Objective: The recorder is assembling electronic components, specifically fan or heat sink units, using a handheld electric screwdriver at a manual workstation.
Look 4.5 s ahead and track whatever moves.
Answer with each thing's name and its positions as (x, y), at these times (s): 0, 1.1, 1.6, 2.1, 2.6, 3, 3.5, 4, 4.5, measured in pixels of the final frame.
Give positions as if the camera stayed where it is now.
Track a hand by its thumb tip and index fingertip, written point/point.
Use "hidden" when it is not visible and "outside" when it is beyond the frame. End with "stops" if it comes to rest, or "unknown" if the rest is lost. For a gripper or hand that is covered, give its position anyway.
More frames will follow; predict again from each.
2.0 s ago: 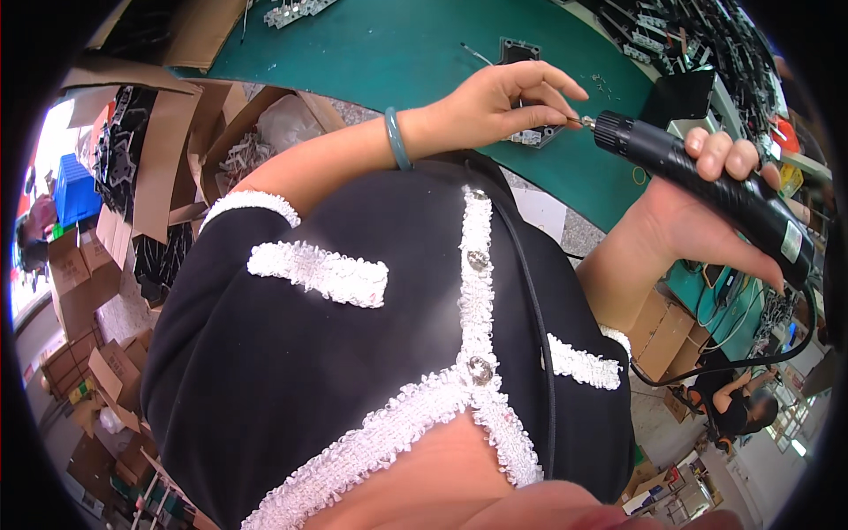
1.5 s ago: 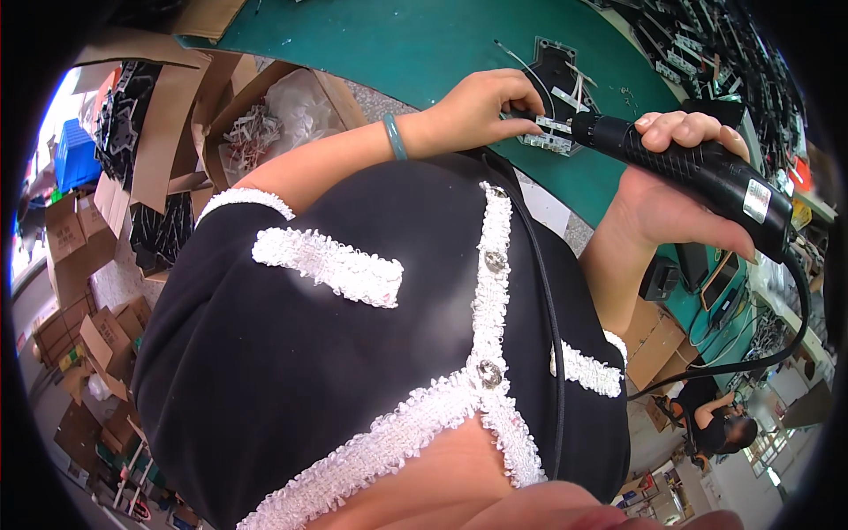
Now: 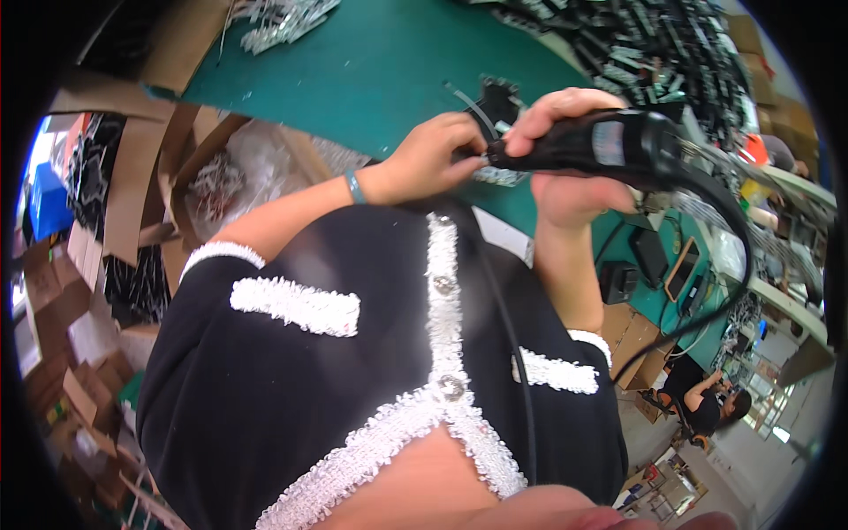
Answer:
black electric screwdriver: (583, 146) (680, 293) stops
black housing with wired boards: (497, 122) (726, 168) (626, 65) stops
left hand: (479, 164)/(478, 151) (725, 175)/(733, 171) (619, 54)/(645, 54) (815, 286)/(660, 158) unknown
right hand: (622, 216)/(554, 93) (735, 205)/(734, 182) (749, 211)/(741, 206) (752, 217)/(745, 217) (720, 281)/(719, 272) (676, 308)/(676, 305) (543, 231)/(545, 212) (510, 197)/(515, 194) (514, 227)/(514, 215)

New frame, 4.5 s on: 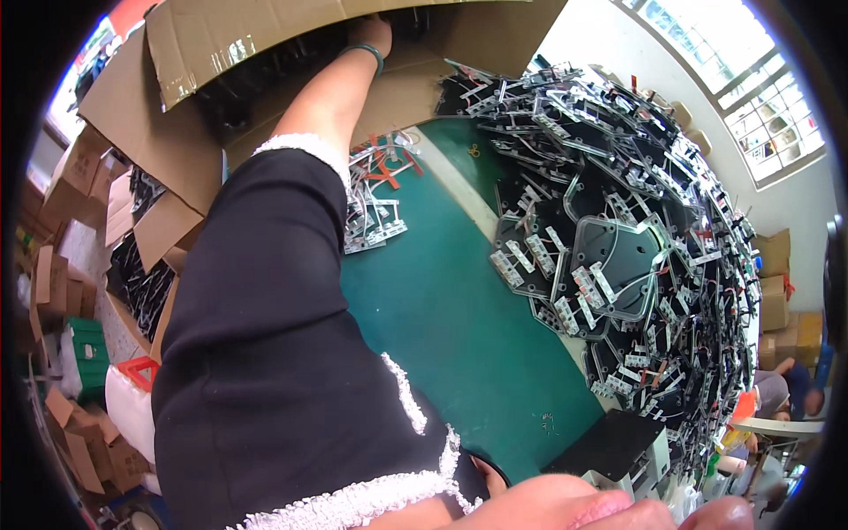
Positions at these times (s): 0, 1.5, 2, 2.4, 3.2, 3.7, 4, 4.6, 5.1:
black polygonal housing: hidden (492, 434) (493, 432) (493, 432) (493, 432) (486, 442) (489, 416) (471, 411) (469, 416)
wired white circuit boards with orange strips: hidden hidden hidden (443, 421) (519, 486) (579, 487) (574, 466) (447, 452) (447, 452)
wired white circuit boards with orange strips: hidden (364, 176) (400, 260) stops
left hand: (384, 17)/(369, 9) (403, 207)/(406, 202) outside (463, 378)/(532, 396) (526, 446)/(508, 435) (474, 432)/(503, 437) (453, 429)/(473, 423) (431, 421)/(471, 411) (428, 422)/(455, 411)
right hand: (464, 468)/(468, 459) (509, 454)/(515, 447) (509, 451)/(512, 445) (497, 454)/(511, 451) (544, 468)/(556, 466) (599, 465)/(597, 458) (579, 453)/(592, 441) (461, 452)/(460, 447) (455, 450)/(456, 447)

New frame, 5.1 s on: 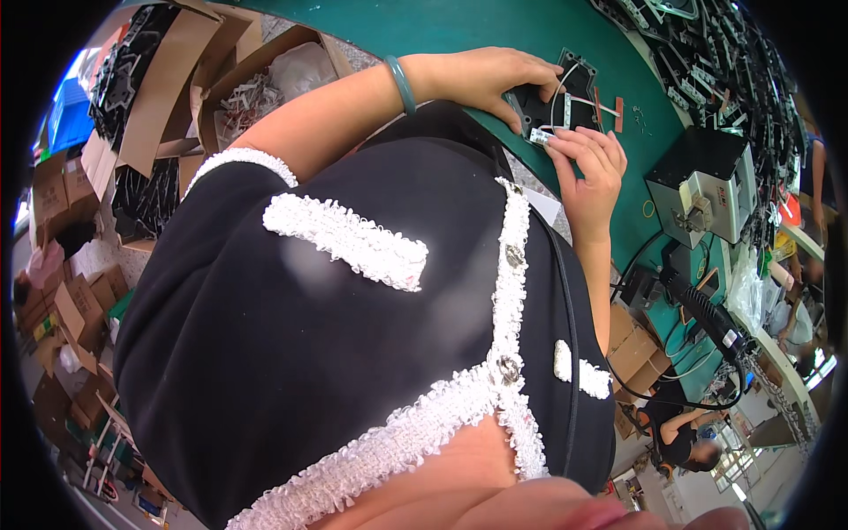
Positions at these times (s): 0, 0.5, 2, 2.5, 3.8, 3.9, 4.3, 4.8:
black electric screwdriver: (702, 310) (702, 310) (751, 295) (727, 256) (755, 300) (754, 299) (737, 248) (693, 198)
black polygonal housing: (559, 102) (560, 102) (605, 128) (616, 109) (616, 109) (616, 109) (616, 109) (588, 104)
wired white circuit boards with orange strips: (559, 119) (560, 120) (585, 123) (617, 96) (617, 96) (617, 96) (617, 96) (577, 116)
left hand: (512, 122)/(541, 98) (512, 121)/(542, 98) (536, 143)/(551, 140) (642, 132)/(646, 123) (605, 155)/(625, 141) (603, 156)/(625, 140) (600, 141)/(636, 133) (548, 146)/(560, 140)
right hand: (553, 148)/(554, 142) (550, 150)/(552, 142) (759, 274)/(774, 285) (732, 251)/(747, 226) (749, 331)/(780, 249) (749, 328)/(778, 245) (750, 296)/(772, 215) (700, 204)/(709, 151)

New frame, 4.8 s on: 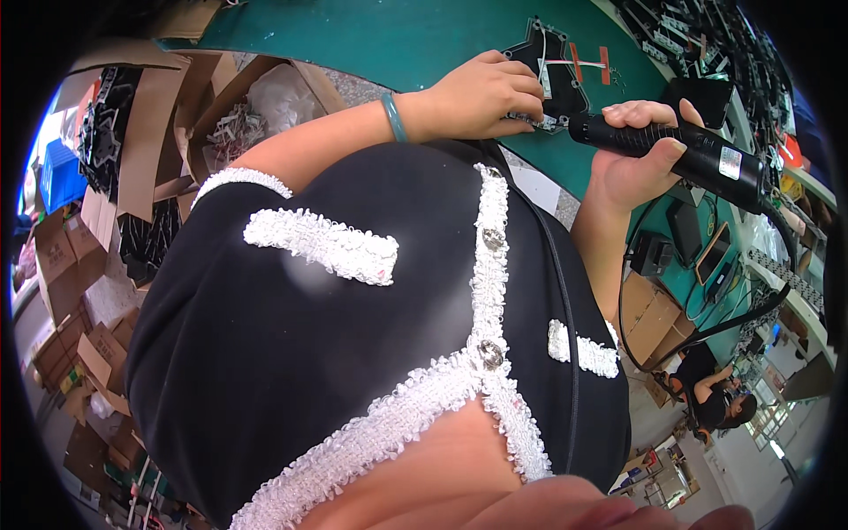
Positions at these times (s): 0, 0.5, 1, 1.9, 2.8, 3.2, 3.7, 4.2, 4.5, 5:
black electric screwdriver: (672, 150) (668, 135) (660, 201) (716, 245) (712, 209) (712, 191) (676, 142) (628, 112) (623, 111) (604, 133)
black polygonal housing: (549, 77) (547, 71) (546, 87) (544, 59) (544, 59) (544, 59) (537, 74) (541, 69) stops
wired white circuit boards with orange strips: (546, 90) (547, 91) (550, 105) (523, 127) (523, 127) (523, 127) (538, 94) (545, 86) (546, 89) (553, 99)
left hand: (523, 126)/(534, 117) (525, 128)/(535, 119) (524, 150)/(539, 141) (604, 119)/(609, 110) (556, 124)/(551, 112) (558, 130)/(579, 108) (529, 113)/(561, 76) (507, 123)/(529, 92) (504, 123)/(531, 95) (503, 123)/(537, 104)
right hand: (680, 154)/(682, 99) (671, 151)/(673, 93) (672, 237)/(688, 148) (734, 304)/(752, 227) (748, 267)/(754, 181) (754, 268)/(755, 160) (711, 174)/(698, 81) (652, 130)/(646, 71) (643, 134)/(644, 76) (600, 147)/(618, 88)

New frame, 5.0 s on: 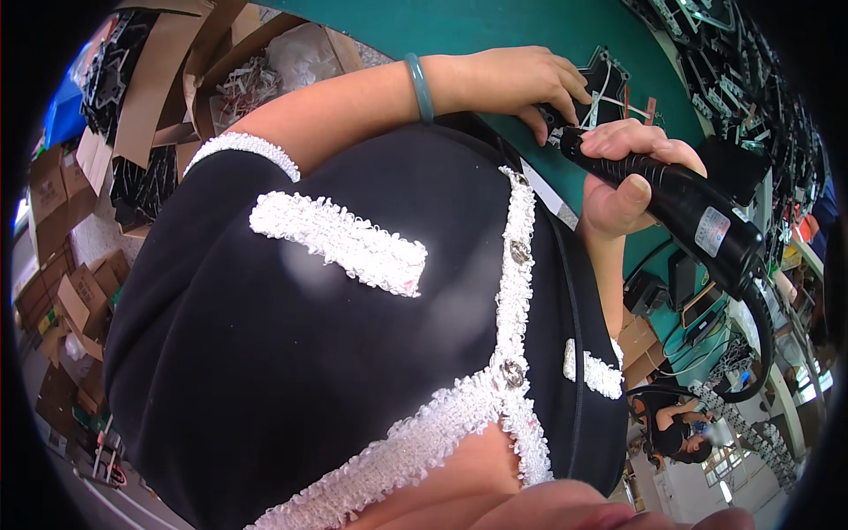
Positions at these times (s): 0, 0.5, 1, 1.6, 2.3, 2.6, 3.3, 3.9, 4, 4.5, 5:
black electric screwdriver: (666, 196) (703, 213) (707, 318) (707, 318) (707, 318) (707, 318) (707, 318) (707, 318) (707, 318) (731, 317) (733, 290)
black polygonal housing: (596, 95) (592, 105) (592, 105) (592, 105) (592, 105) (592, 105) (592, 105) (590, 100) (587, 99) (552, 91) (552, 91)
wired white circuit boards with orange strips: (588, 117) (561, 111) (564, 98) (581, 110) (587, 89) (585, 116) (582, 111) (590, 117) stops
left hand: (536, 129)/(572, 119) (611, 84)/(626, 80) (572, 90)/(557, 74) (581, 91)/(594, 93) (580, 88)/(585, 86) (571, 99)/(589, 93) (571, 108)/(588, 104) (562, 115)/(581, 118) (559, 120)/(576, 119) (632, 77)/(637, 71) (627, 86)/(628, 83)
right hand: (640, 188)/(665, 136) (709, 210)/(713, 174) (652, 186)/(665, 187) (610, 110)/(609, 103) (611, 97)/(623, 71) (599, 121)/(604, 107) (582, 125)/(592, 110) (676, 285)/(686, 306) (687, 306)/(695, 329) (713, 330)/(747, 277) (706, 314)/(729, 254)

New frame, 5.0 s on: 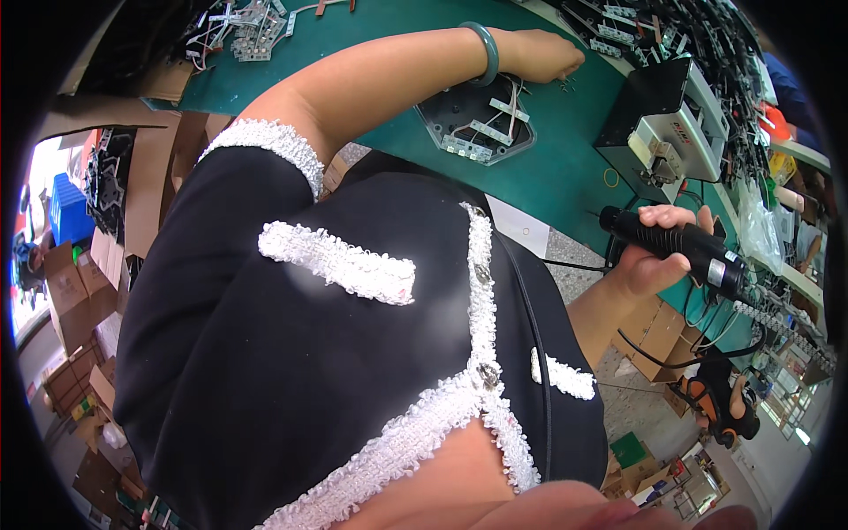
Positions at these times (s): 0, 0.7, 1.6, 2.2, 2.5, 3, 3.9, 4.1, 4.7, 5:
black electric screwdriver: (673, 244) (641, 250) (632, 222) (598, 192) (584, 183) (580, 182) (543, 194) (528, 199) (544, 190) (679, 243)
black polygonal housing: (480, 117) (480, 117) (515, 107) (504, 108) (503, 108) (505, 109) (506, 110) (507, 112) (507, 112) (492, 111)
wired white circuit boards with orange strips: (490, 131) (490, 131) (519, 128) (511, 129) (511, 131) (514, 131) (518, 133) (519, 134) (520, 134) (493, 126)
left hand: (560, 76)/(561, 73) (527, 142)/(549, 134) (500, 137)/(527, 132) (495, 139)/(513, 131) (499, 142)/(514, 133) (498, 142)/(516, 137) (503, 145)/(517, 138) (496, 146)/(519, 141) (504, 148)/(519, 141) (559, 71)/(562, 63)
right hand: (690, 275)/(701, 203) (758, 314)/(761, 186) (740, 286)/(728, 155) (725, 256)/(695, 125) (717, 243)/(677, 110) (719, 243)/(676, 111) (715, 260)/(664, 107) (710, 263)/(653, 103) (700, 266)/(648, 110) (739, 325)/(738, 206)

